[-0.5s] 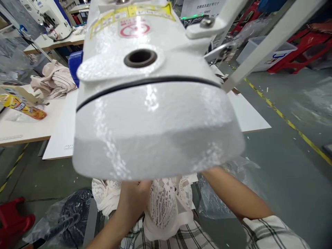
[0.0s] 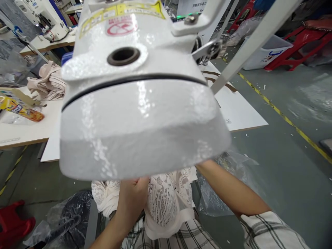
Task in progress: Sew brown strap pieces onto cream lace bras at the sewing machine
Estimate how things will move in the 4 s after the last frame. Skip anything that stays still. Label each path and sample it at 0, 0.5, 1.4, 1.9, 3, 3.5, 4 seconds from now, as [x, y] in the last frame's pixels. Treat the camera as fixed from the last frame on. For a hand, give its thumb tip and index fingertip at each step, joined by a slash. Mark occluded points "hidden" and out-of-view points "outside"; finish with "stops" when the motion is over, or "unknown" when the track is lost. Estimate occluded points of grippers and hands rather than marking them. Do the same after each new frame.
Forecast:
cream lace bra: [166, 202] [169, 200] [169, 188] [169, 186] [169, 185] [178, 195] [176, 181]
left hand: [149, 166]/[155, 157] [150, 165]/[155, 155] [147, 169]/[150, 162] [143, 168]/[147, 162] [160, 177]/[159, 161] [164, 177]/[161, 159] [163, 176]/[162, 160]

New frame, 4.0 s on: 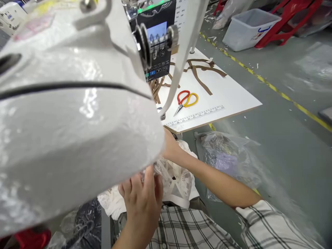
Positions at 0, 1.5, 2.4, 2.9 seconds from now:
cream lace bra: [169, 180] [163, 182] [138, 201] [136, 203]
brown strap piece: hidden hidden [163, 213] [149, 205]
left hand: [158, 176]/[154, 161] [138, 164]/[132, 156] [133, 204]/[133, 218] [153, 228]/[159, 225]

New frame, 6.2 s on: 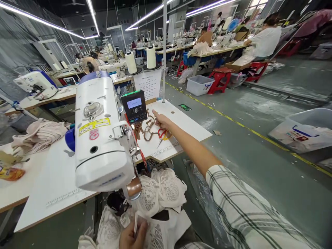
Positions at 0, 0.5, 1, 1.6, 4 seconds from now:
cream lace bra: hidden outside outside outside [143, 230]
brown strap piece: [155, 123] [156, 179] [166, 199] [157, 196] hidden

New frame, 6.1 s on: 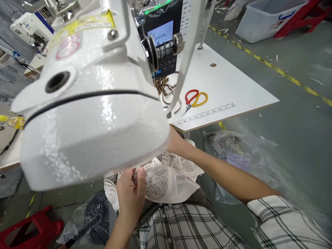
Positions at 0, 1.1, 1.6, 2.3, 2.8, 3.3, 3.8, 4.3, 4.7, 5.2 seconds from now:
cream lace bra: [162, 181] [176, 180] [180, 179] [167, 175] [165, 177] [161, 178] [165, 180] [182, 189] [225, 183] [171, 164]
cream lace bra: [110, 192] [110, 192] [110, 192] [110, 192] [110, 192] [110, 192] [110, 192] [110, 192] [110, 192] [111, 215]
brown strap piece: hidden hidden hidden hidden hidden hidden hidden [180, 160] [292, 155] hidden
left hand: [140, 169]/[139, 161] [161, 171]/[159, 156] [162, 170]/[157, 153] [147, 168]/[139, 156] [148, 164]/[141, 155] [145, 166]/[137, 155] [145, 174]/[141, 168] [181, 201]/[167, 182] [134, 185]/[138, 175] [129, 192]/[124, 185]

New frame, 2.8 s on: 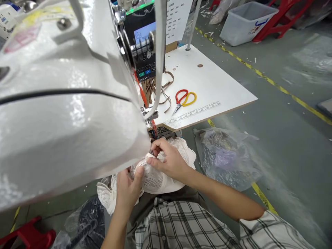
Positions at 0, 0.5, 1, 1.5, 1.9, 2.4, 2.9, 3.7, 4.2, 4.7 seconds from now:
cream lace bra: [158, 177] [154, 178] [158, 179] [175, 187] [214, 178] [164, 163] [172, 154] stops
cream lace bra: [106, 194] [106, 194] [106, 194] [106, 194] [106, 194] [115, 199] [114, 213] [181, 202] [181, 200] [171, 209]
brown strap piece: hidden hidden hidden [171, 159] [267, 149] hidden hidden hidden hidden hidden
brown strap piece: [166, 99] [166, 99] [166, 99] [166, 99] [166, 99] hidden hidden [162, 95] [175, 102] [192, 111]
left hand: [140, 166]/[133, 157] [136, 168]/[128, 157] [136, 176]/[132, 171] [174, 200]/[160, 182] [127, 187]/[131, 177] [123, 195]/[118, 188] [119, 218]/[119, 234] [165, 186]/[166, 195] [163, 180]/[165, 173] [157, 185]/[160, 174]
right hand: [147, 160]/[152, 152] [147, 161]/[152, 153] [150, 163]/[152, 154] [187, 193]/[175, 179] [321, 181]/[294, 150] [172, 162]/[171, 148] [141, 217]/[141, 192] [166, 96]/[168, 100] [169, 90]/[169, 83] [182, 128]/[179, 122]

